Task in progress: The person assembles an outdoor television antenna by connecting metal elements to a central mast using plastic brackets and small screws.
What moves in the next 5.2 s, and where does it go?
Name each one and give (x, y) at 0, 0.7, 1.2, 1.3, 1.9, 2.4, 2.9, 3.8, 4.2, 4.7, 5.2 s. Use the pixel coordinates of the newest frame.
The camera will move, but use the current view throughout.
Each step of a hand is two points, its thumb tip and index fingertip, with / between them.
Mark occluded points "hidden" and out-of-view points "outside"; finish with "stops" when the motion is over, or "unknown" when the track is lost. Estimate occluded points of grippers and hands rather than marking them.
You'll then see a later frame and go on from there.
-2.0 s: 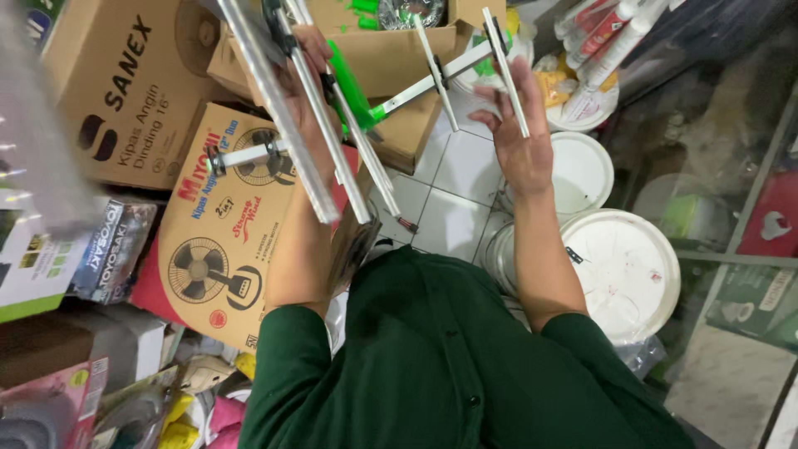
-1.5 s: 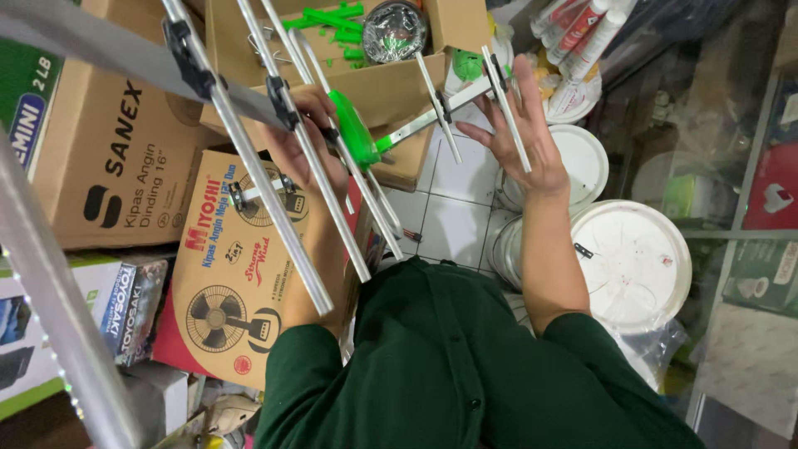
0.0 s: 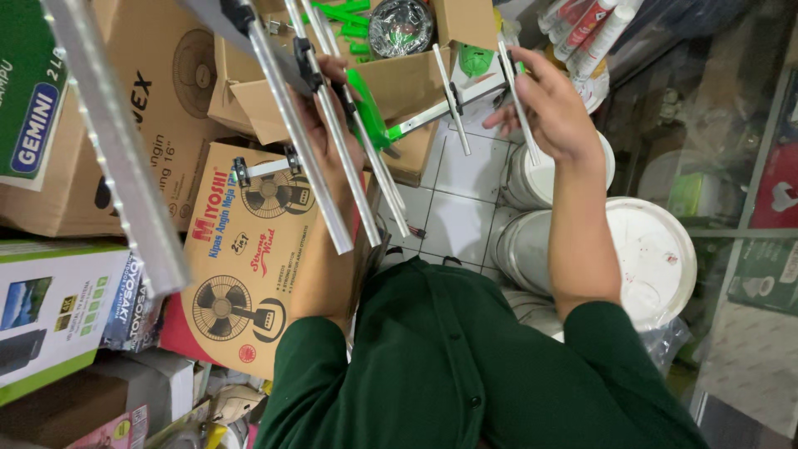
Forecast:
aluminium TV antenna with green fittings: (357, 106) (372, 69) (378, 82) (378, 77) (369, 85) (360, 83) (358, 88) (362, 86) (370, 92) stops
short aluminium rod: (519, 102) (531, 85) (523, 98) (521, 98) (514, 102) (500, 84) (497, 80) (496, 73) (496, 70) (493, 73) hidden
left hand: (323, 88)/(325, 59) (357, 69)/(348, 45) (341, 134)/(344, 125) (378, 179)/(387, 180) (489, 104)/(493, 61) (485, 78)/(483, 68) (485, 78)/(480, 71) (482, 69)/(479, 61) (485, 68)/(481, 66) (477, 77)/(473, 75) (494, 85)/(480, 77)
right hand: (523, 76)/(506, 53) (527, 49)/(515, 50) (520, 64)/(508, 66) (518, 65)/(506, 67) (508, 68)/(505, 63) (497, 119)/(511, 91) (503, 102)/(507, 90) (507, 97)/(501, 93) (507, 97)/(499, 96) (505, 98)/(495, 102) (494, 107)/(500, 106)

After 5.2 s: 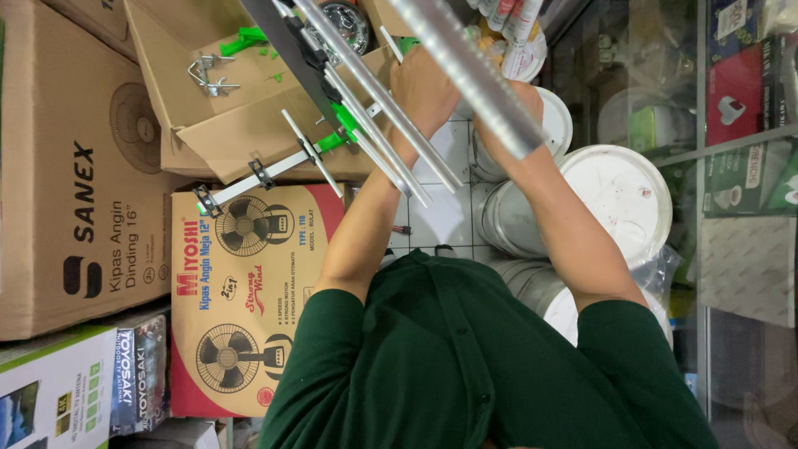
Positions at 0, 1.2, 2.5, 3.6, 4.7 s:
aluminium TV antenna with green fittings: (344, 100) (338, 98) (335, 97) stops
left hand: (465, 64)/(449, 59) (454, 42)/(447, 53) (456, 41)/(446, 54) (453, 37)/(444, 53) (465, 47)/(464, 57)
right hand: (472, 87)/(478, 84) (478, 72)/(475, 83) (472, 65)/(475, 60) (466, 59)/(470, 67) (500, 47)/(489, 18)

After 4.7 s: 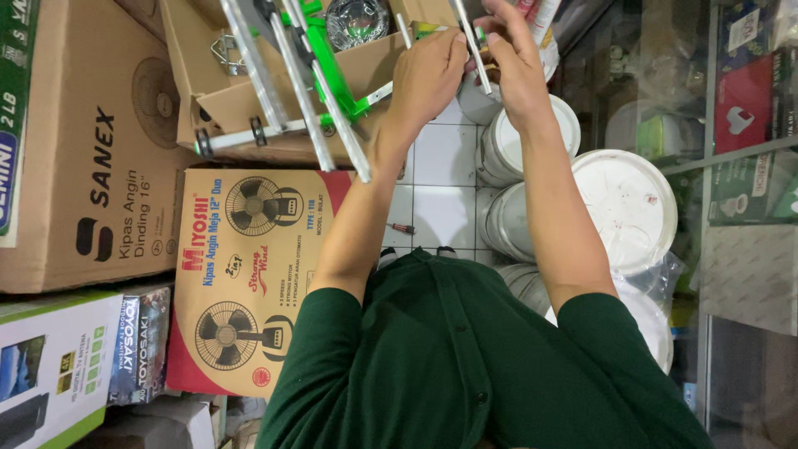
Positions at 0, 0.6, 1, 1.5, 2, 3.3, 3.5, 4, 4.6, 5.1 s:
aluminium TV antenna with green fittings: (330, 75) (320, 109) (387, 132) (462, 160) (440, 149) (388, 167) (383, 165) (372, 157) (355, 164) (346, 177)
short aluminium rod: (471, 37) (476, 89) (531, 147) (563, 203) (445, 129) (392, 124) (383, 122) hidden hidden hidden
left hand: (461, 34)/(461, 45) (464, 90)/(468, 98) (522, 144)/(524, 161) (555, 198)/(571, 213) (413, 164)/(492, 157) (403, 255)/(387, 229) (424, 247)/(414, 228) (410, 239)/(406, 224) (373, 259)/(381, 241) (375, 271)/(358, 241)
right hand: (496, 36)/(486, 8) (434, 70)/(398, 66) (429, 147)/(405, 146) (494, 185)/(475, 182) (470, 209)/(453, 211) (427, 214)/(410, 205) (424, 207)/(409, 201) (458, 211)/(450, 183) (437, 219)/(430, 194) (443, 218)/(435, 197)

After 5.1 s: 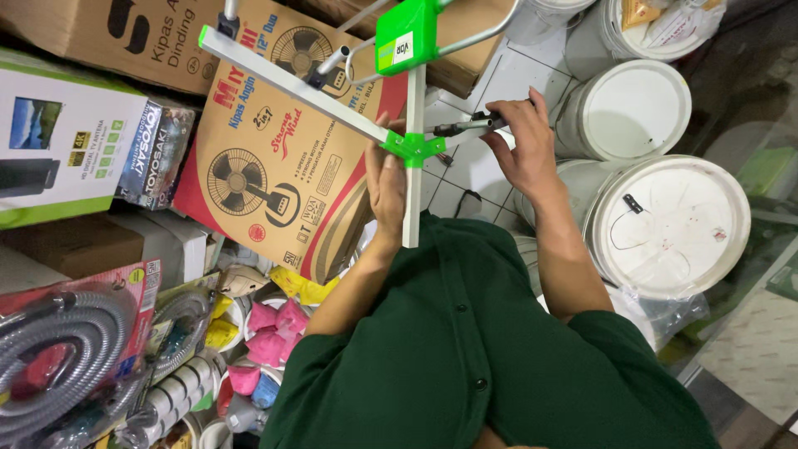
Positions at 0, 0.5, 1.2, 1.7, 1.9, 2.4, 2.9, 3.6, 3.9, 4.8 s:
aluminium TV antenna with green fittings: (407, 37) (400, 27) outside outside outside (267, 4) outside outside outside (376, 59)
short aluminium rod: hidden hidden outside outside (104, 7) outside outside outside outside (304, 67)
short aluminium rod: hidden hidden hidden hidden hidden hidden hidden outside (590, 7) (442, 159)
left hand: (393, 157)/(389, 118) (441, 144)/(426, 118) (327, 102)/(330, 93) (275, 70)/(283, 75) (256, 76)/(270, 76) (251, 61)/(268, 70) (235, 68)/(254, 81) (253, 78)/(231, 49) (286, 98)/(263, 70) (370, 160)/(366, 148)
right hand: (485, 138)/(490, 108) (466, 138)/(476, 109) (474, 79)/(477, 47) outside outside outside outside outside outside (436, 146)/(422, 138)

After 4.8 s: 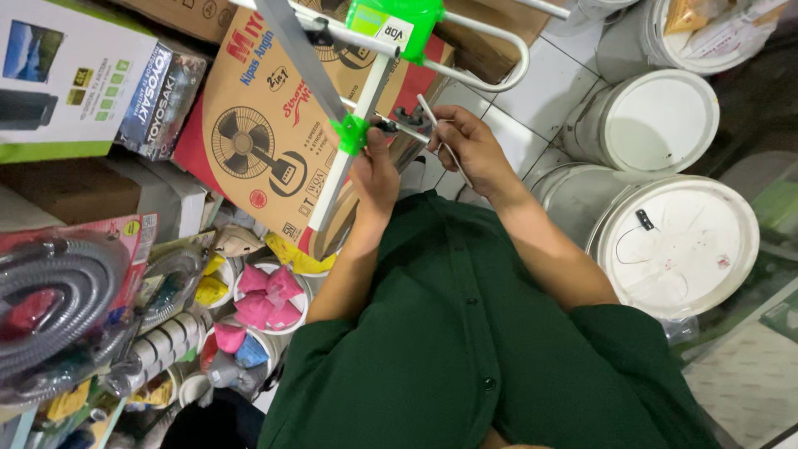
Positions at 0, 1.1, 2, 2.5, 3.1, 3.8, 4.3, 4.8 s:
aluminium TV antenna with green fittings: (393, 27) (401, 28) (409, 44) (399, 66) (308, 86) (347, 5) (343, 17) (344, 21)
short aluminium rod: (318, 25) hidden outside (334, 57) (108, 216) (184, 100) (187, 83) (182, 74)
short aluminium rod: (445, 141) (438, 100) (481, 81) (430, 35) (363, 21) outside hidden hidden
left hand: (373, 132)/(371, 120) (419, 128)/(411, 109) (416, 122)/(422, 126) (396, 143)/(397, 137) (393, 138)/(393, 120) (371, 128)/(347, 104) (377, 59)/(314, 8) (383, 57)/(371, 45)
right hand: (441, 127)/(429, 117) (426, 116)/(422, 120) (465, 74)/(452, 76) (414, 44)/(395, 32) (331, 63)/(324, 30) outside outside outside

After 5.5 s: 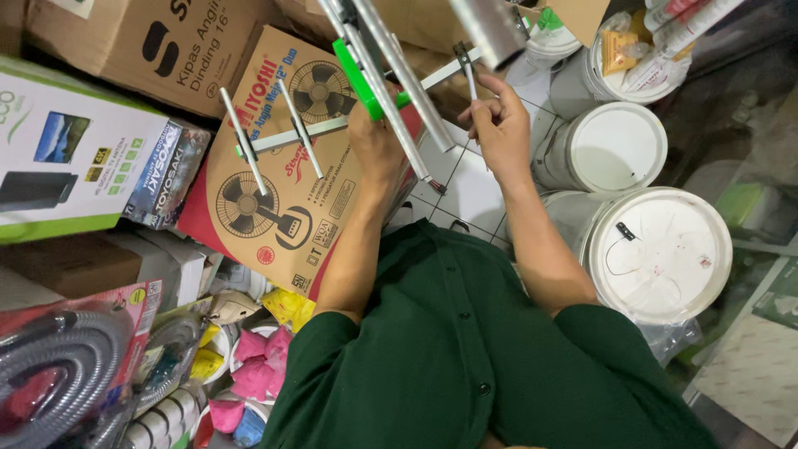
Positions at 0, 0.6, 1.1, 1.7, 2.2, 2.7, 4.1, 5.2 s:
aluminium TV antenna with green fittings: (362, 81) (365, 76) (367, 76) (369, 75) (373, 79) (375, 77) (378, 80) (376, 68)
short aluminium rod: (243, 141) (244, 137) (244, 134) (244, 134) (246, 136) (247, 135) (250, 137) (245, 119)
short aluminium rod: (474, 94) (487, 119) (482, 89) (488, 99) (487, 96) (486, 95) (497, 103) (493, 111)
left hand: (402, 101)/(398, 91) (396, 97)/(395, 89) (398, 101)/(395, 92) (393, 99)/(393, 98) (398, 99)/(398, 93) (398, 98)/(399, 93) (412, 100)/(398, 98) (420, 102)/(399, 91)
right hand: (476, 103)/(479, 81) (481, 102)/(481, 72) (480, 79)/(485, 73) (481, 77)/(493, 62) (476, 58)/(484, 60) (479, 54)/(481, 70) (478, 55)/(483, 55) (485, 89)/(480, 81)

